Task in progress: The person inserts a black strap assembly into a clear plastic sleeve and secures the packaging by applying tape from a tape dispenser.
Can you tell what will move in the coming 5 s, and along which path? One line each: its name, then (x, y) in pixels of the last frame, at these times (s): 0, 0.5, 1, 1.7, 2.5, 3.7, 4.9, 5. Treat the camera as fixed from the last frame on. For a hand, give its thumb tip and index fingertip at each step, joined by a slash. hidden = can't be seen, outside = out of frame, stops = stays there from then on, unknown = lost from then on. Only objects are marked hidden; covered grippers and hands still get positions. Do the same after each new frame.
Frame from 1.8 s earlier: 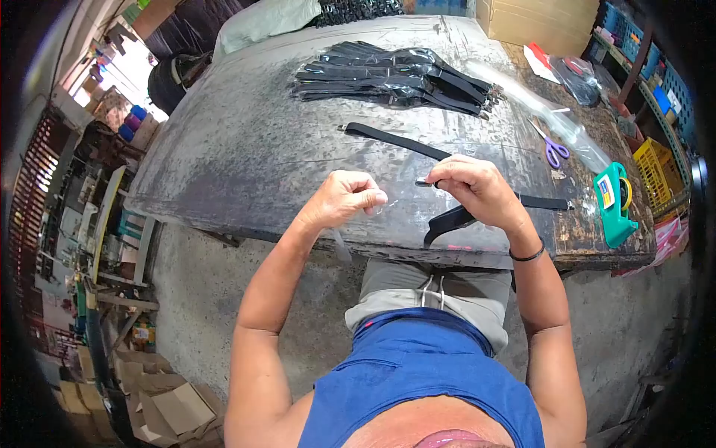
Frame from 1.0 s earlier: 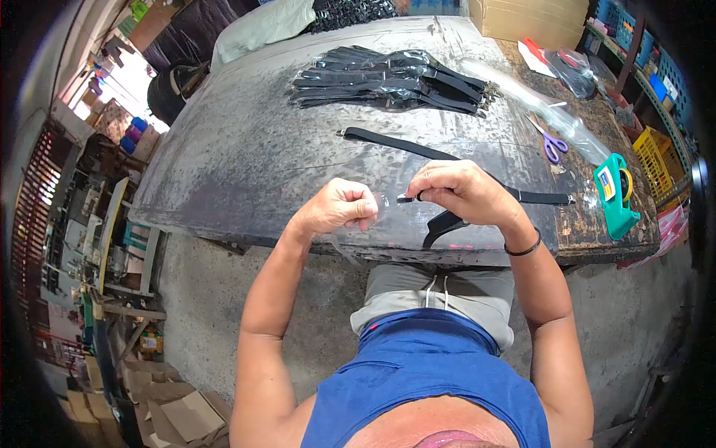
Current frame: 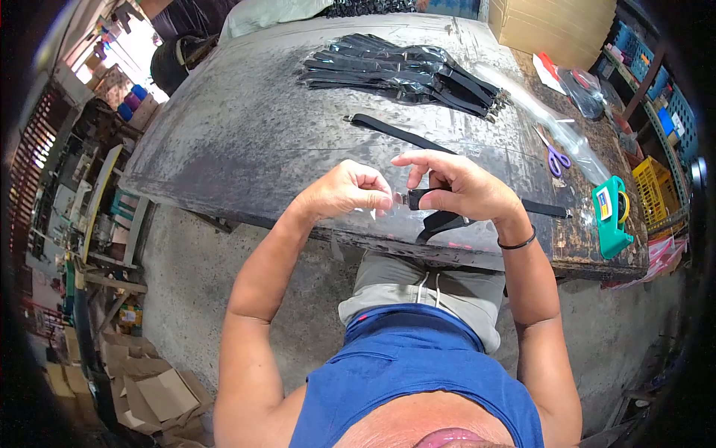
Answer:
black Y-shaped suspenders with metal clips: (445, 220) (440, 214) (435, 223) (490, 204) (495, 202) (498, 194) (484, 179) (482, 177)
clear plastic sleeve: (340, 237) (349, 238) (347, 239) (323, 238) (335, 222) (286, 233) (255, 146) (265, 149)
left hand: (388, 203)/(389, 201) (395, 199)/(397, 203) (399, 198)/(399, 198) (368, 203)/(370, 204) (367, 190)/(366, 198) (272, 186)/(264, 185) (312, 161)/(307, 135) (348, 176)/(354, 141)
right hand: (424, 207)/(394, 163) (426, 203)/(400, 163) (412, 199)/(384, 154) (396, 199)/(379, 170) (407, 203)/(388, 177) (419, 166)/(419, 166) (383, 176)/(385, 177) (379, 174)/(381, 175)

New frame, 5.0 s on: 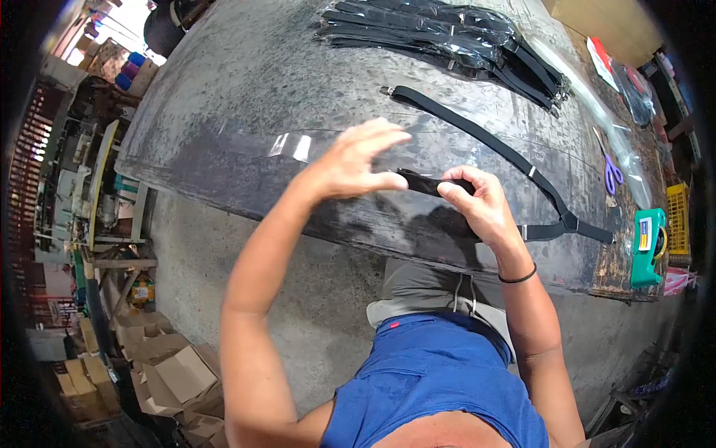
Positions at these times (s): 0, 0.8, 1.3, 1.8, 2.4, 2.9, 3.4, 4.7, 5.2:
black Y-shaped suspenders with metal clips: (566, 222) (570, 228) (569, 226) (568, 223) (563, 220) (548, 198) (551, 225) (549, 202) (557, 222)
clear plastic sleeve: (280, 146) (303, 164) (323, 165) (352, 177) (397, 188) (412, 195) (421, 198) (442, 201) (450, 203)
left hand: (397, 186)/(406, 136) (417, 206)/(410, 200) (431, 208)/(424, 204) (456, 208)/(449, 202) (487, 214)/(481, 209) (506, 225)/(499, 219) (509, 228)/(501, 221) (532, 227)/(519, 222) (536, 227)/(521, 222)
right hand: (441, 190)/(441, 188) (444, 203)/(446, 184) (479, 214)/(480, 193) (509, 217)/(510, 201) (525, 217)/(524, 197) (532, 222)/(532, 201) (558, 242)/(569, 224) (544, 228)/(546, 223) (559, 242)/(574, 226)

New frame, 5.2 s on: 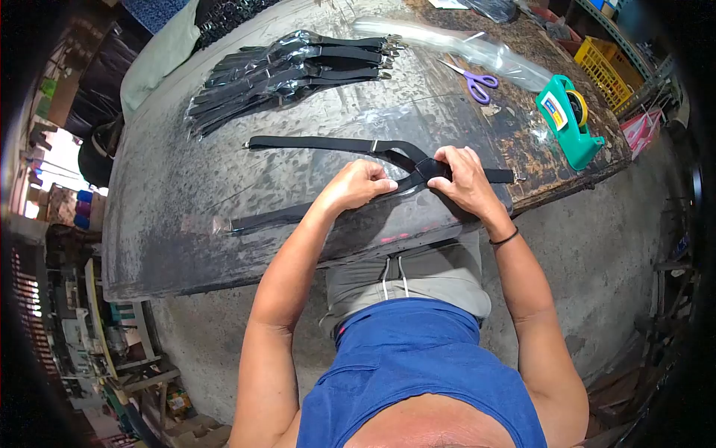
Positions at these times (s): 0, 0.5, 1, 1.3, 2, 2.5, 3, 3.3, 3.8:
clear plastic sleeve: (293, 214) (297, 214) (300, 213) (305, 212) (333, 206) (323, 217) (314, 221) (327, 215) (323, 220)
left hand: (394, 186)/(382, 190) (405, 181)/(395, 185) (410, 180)/(402, 184) (420, 178)/(411, 180) (339, 203)/(322, 176) (320, 234)/(303, 201) (240, 247)/(214, 233) (333, 250)/(313, 212) (321, 250)/(296, 216)
right hand: (434, 184)/(439, 160) (430, 185)/(438, 159) (446, 172)/(438, 159) (445, 171)/(437, 161) (438, 172)/(440, 165) (439, 167)/(439, 159) (442, 166)/(441, 159) (443, 167)/(442, 156) (390, 231)/(388, 192)

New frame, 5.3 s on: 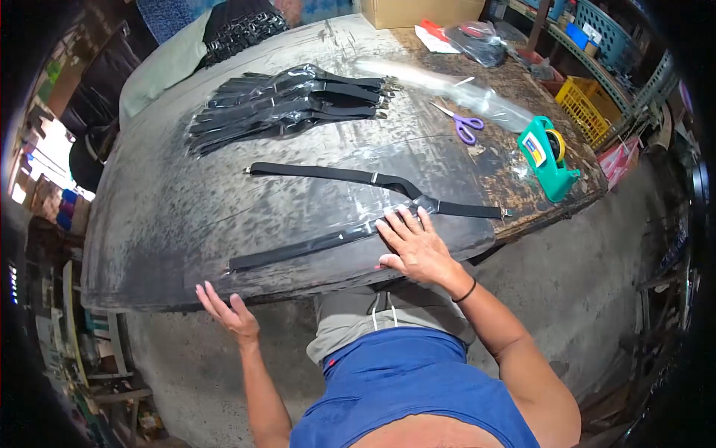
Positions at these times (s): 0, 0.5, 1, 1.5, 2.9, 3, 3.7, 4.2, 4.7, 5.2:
clear plastic sleeve: (375, 157) (375, 157) (369, 142) (271, 193) (274, 191) (274, 202) (313, 159) (223, 147) (192, 210) (206, 198)
left hand: (234, 292)/(209, 279) (266, 303)/(242, 281) (282, 294)/(272, 280) (328, 222)/(307, 179) (245, 197)/(225, 171) (267, 217)/(245, 169) (307, 200)/(315, 193) (172, 202)/(170, 201) (229, 175)/(216, 143) (200, 172)/(208, 176)
right hand: (383, 260)/(381, 222) (416, 148)/(412, 139) (400, 135)/(406, 133) (345, 221)/(310, 211) (331, 176)/(322, 170) (305, 178)/(299, 172) (298, 109)/(311, 105) (281, 100)/(287, 104) (214, 158)/(217, 153) (194, 159)/(199, 157)

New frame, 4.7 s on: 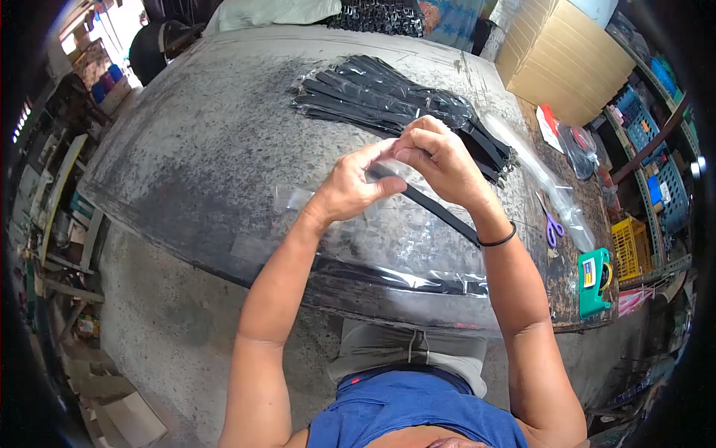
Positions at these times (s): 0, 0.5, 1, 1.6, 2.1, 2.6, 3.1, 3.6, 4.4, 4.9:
black Y-shaped suspenders with metal clips: (470, 235) (470, 235) (470, 231) (478, 228) (494, 251) (492, 243) (479, 238) (476, 247) (471, 214) (508, 256)
clear plastic sleeve: (324, 193) (335, 181) (317, 190) (356, 207) (371, 229) (382, 237) (380, 238) (381, 232) (375, 218) (393, 191)
left hand: (406, 187)/(396, 138) (348, 151)/(351, 160) (341, 156)/(342, 167) (411, 182)/(403, 195) (442, 211)/(432, 220) (453, 220)/(447, 222) (457, 224)/(453, 222) (438, 214)/(429, 213) (445, 213)/(431, 211) (453, 207)/(441, 205)
right hand: (400, 158)/(403, 154) (354, 134)/(358, 135) (369, 177)/(379, 164) (468, 195)/(467, 175) (487, 214)/(486, 204) (478, 217)/(480, 203) (462, 224)/(480, 200) (464, 222)/(464, 211) (462, 219)/(462, 211) (472, 216)/(468, 212)

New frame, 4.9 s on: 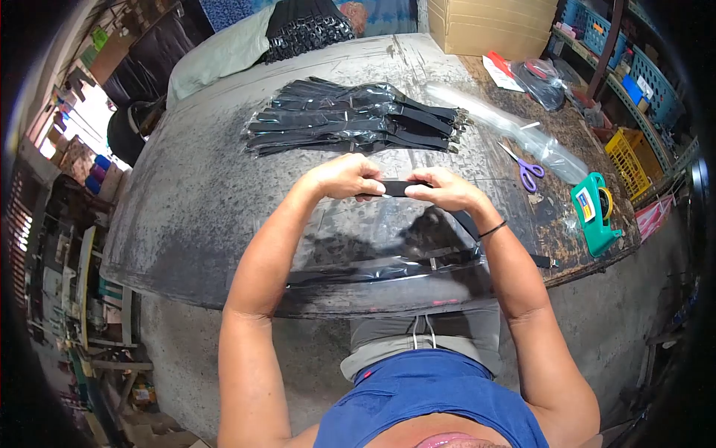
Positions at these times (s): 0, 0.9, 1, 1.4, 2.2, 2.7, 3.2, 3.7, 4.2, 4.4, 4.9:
black Y-shaped suspenders with metal clips: (464, 221) (476, 244) (478, 245) (468, 241) (451, 231) (476, 242) (488, 246) (488, 246) (486, 247) (490, 247) (495, 249)
clear plastic sleeve: (319, 199) (323, 186) (324, 188) (316, 189) (325, 186) (328, 186) (336, 185) (344, 190) (356, 192) (360, 192) (373, 193)
left hand: (381, 193)/(371, 195) (403, 199)/(397, 199) (403, 201)/(398, 201) (406, 201)/(401, 197) (273, 168)/(268, 160) (410, 199)/(408, 196) (414, 205)/(410, 202) (431, 213)/(426, 210) (446, 220)/(438, 218) (449, 221)/(439, 218) (457, 225)/(449, 224)
right hand: (407, 194)/(407, 191) (425, 200)/(423, 200) (426, 201)/(422, 198) (420, 194)/(422, 193) (423, 187)/(428, 190) (433, 191)/(433, 191) (454, 209)/(455, 211) (464, 218)/(462, 217) (463, 218)/(459, 214) (472, 221)/(470, 221) (476, 227)/(477, 223)

